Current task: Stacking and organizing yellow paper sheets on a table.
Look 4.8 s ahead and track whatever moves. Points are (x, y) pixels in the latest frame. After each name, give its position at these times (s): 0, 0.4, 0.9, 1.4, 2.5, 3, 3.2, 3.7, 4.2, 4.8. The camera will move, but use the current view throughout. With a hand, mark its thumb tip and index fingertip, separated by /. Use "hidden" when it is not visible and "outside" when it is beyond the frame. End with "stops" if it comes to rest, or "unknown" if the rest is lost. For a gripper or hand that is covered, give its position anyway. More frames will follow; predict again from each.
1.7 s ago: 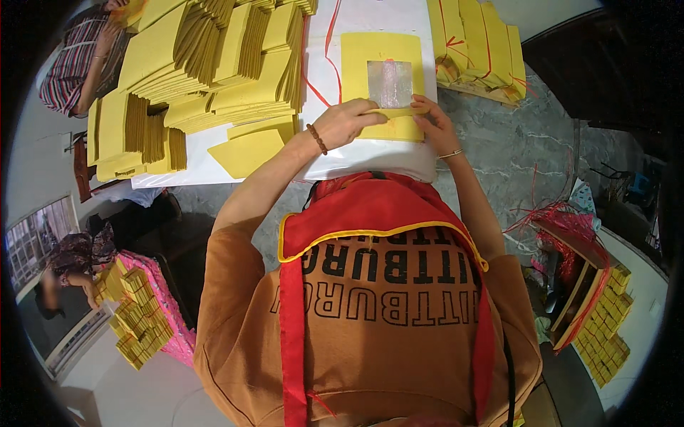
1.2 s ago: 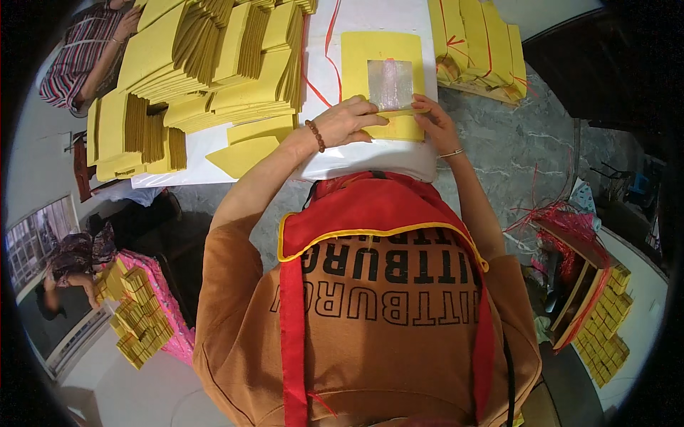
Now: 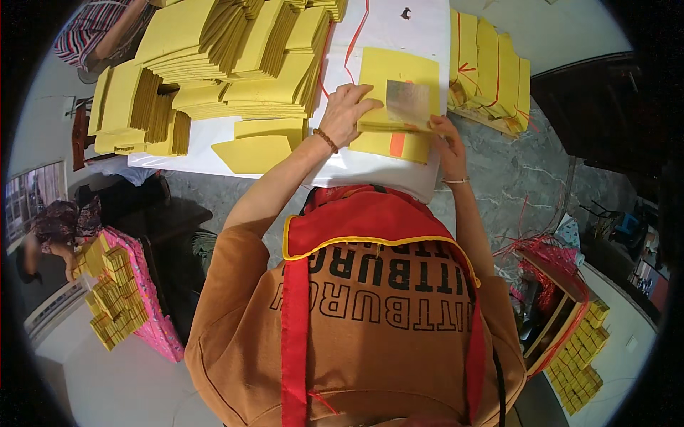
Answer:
yellow foil-patched paper sheets: (399, 94) (399, 120) (401, 108) (397, 110) (405, 110) (404, 109) (426, 123) (274, 141) (277, 137) hidden
left hand: (356, 119)/(378, 103) (363, 141)/(372, 135) (370, 121)/(363, 118) (372, 121)/(353, 95) (402, 142)/(408, 110) (408, 123)/(415, 104) (388, 139)/(406, 112) (266, 161)/(278, 139) (267, 150)/(238, 131) (268, 165)/(255, 141)
right hand: (431, 137)/(433, 121) (420, 160)/(424, 140) (422, 120)/(433, 109) (421, 121)/(438, 107) (378, 185)/(374, 177) (297, 167)/(285, 151) (295, 153)/(288, 149) (308, 124)/(288, 147) (304, 171)/(298, 150) (304, 161)/(311, 122)

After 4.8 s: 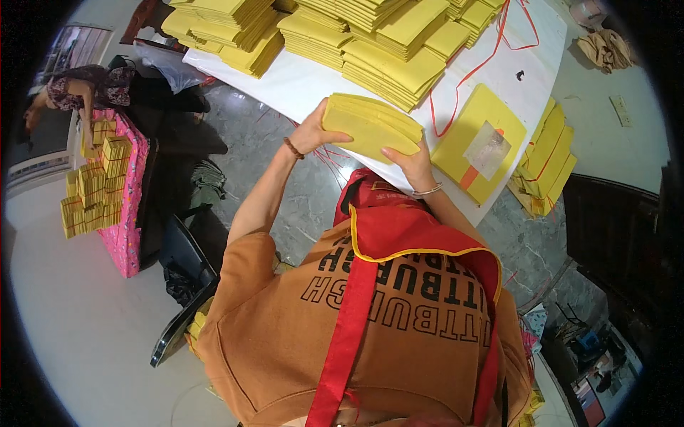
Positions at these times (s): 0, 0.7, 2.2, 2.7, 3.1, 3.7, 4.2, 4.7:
stack of folded yellow papers: (372, 126) (370, 127) (302, 81) (297, 85) stops
left hand: (349, 133)/(345, 104) (353, 132)/(349, 118) (277, 79)/(265, 74) (274, 81)/(248, 79) (260, 79)/(236, 78) (446, 172)/(454, 165) (453, 158)/(450, 155) (454, 163)/(462, 151)
right hand: (383, 148)/(404, 118) (387, 150)/(394, 134) (372, 145)/(372, 136) (394, 151)/(391, 142) (499, 172)/(496, 157) (479, 183)/(482, 177) (495, 178)/(479, 177) (485, 180)/(483, 172)

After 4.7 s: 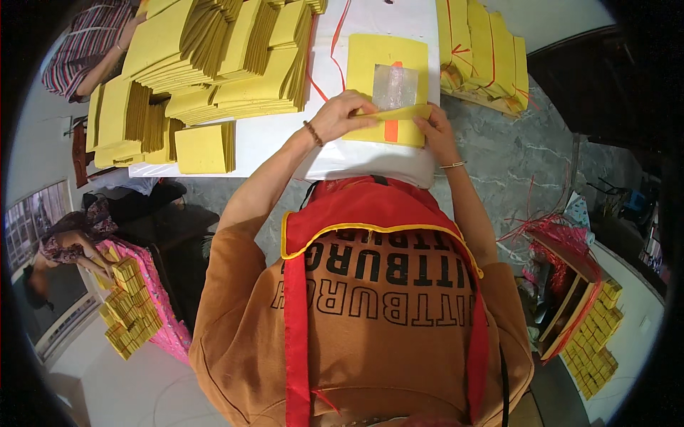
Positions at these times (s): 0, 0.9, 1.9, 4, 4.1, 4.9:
yellow foil-patched paper sheets: (387, 83) (384, 99) (388, 99) (202, 149) (209, 147) (203, 146)
left hand: (370, 125)/(372, 108) (353, 114)/(352, 114) (370, 100)/(359, 77) (207, 162)/(210, 141) (214, 160)/(218, 139) (237, 157)/(249, 140)
right hand: (419, 118)/(414, 111) (407, 120)/(412, 106) (411, 110)/(424, 102) (423, 116)/(430, 103) (423, 117)/(431, 104) (418, 121)/(426, 107)

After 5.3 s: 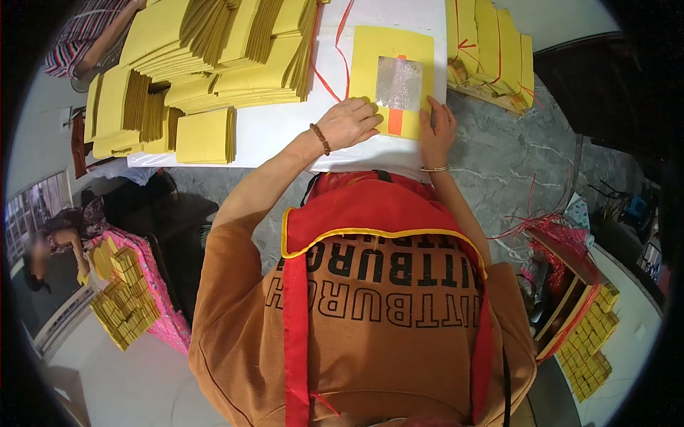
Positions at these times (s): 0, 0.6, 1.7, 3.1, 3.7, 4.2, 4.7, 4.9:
yellow foil-patched paper sheets: (392, 82) (392, 78) (396, 90) (391, 85) (390, 86) (394, 86) (198, 143) (203, 138)
left hand: (372, 131)/(379, 119) (373, 112)/(373, 111) (358, 95)/(352, 100) (399, 106)/(400, 82) (398, 120)/(400, 91) (394, 99)/(399, 77) (205, 158)/(206, 137) (206, 150)/(211, 127)
right hand: (421, 114)/(430, 100) (437, 115)/(433, 102) (419, 119)/(420, 106) (413, 105)/(430, 92) (422, 108)/(430, 96) (440, 102)/(443, 91) (431, 103)/(441, 94) (430, 103)/(440, 94)

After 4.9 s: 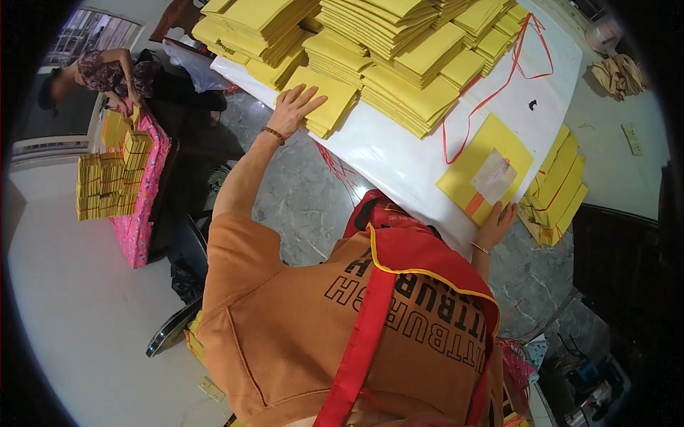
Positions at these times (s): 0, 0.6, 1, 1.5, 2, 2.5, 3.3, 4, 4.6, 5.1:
yellow foil-patched paper sheets: (486, 170) (486, 170) (486, 170) (487, 167) (489, 165) (492, 167) (491, 169) (477, 185) (479, 180) (480, 180)
left hand: (302, 111)/(324, 96) (291, 122)/(326, 101) (451, 199)/(464, 192) (462, 183)/(458, 179) (463, 176)/(460, 176) (446, 200)/(468, 197) (454, 197)/(474, 170) (436, 187)/(444, 186) (458, 164)/(447, 159) (463, 166)/(460, 147)
right hand: (500, 204)/(508, 200) (496, 206)/(508, 203) (492, 199)/(496, 194) (505, 201)/(495, 194) (484, 207)/(494, 198) unknown

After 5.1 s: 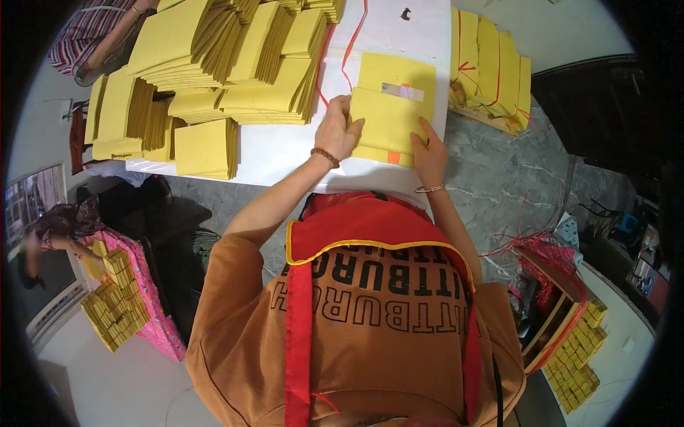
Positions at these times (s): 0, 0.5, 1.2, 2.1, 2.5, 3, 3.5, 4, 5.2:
yellow foil-patched paper sheets: (389, 122) (391, 123) (390, 123) (210, 153) (211, 145) (201, 147) stops
left hand: (363, 120)/(351, 104) (395, 142)/(400, 116) (398, 150)/(403, 116) (213, 171)/(215, 150) (207, 163)/(214, 136) (334, 158)/(348, 141) (378, 146)/(378, 141) (378, 141)/(376, 138) (362, 115)/(353, 118)
right hand: (413, 134)/(420, 119) (406, 142)/(429, 123) (417, 147)/(430, 130) (426, 141)/(433, 128) (424, 143)/(434, 128) (417, 144)/(413, 135) (429, 143)/(414, 136) (421, 145)/(416, 135) (415, 135)/(418, 132)

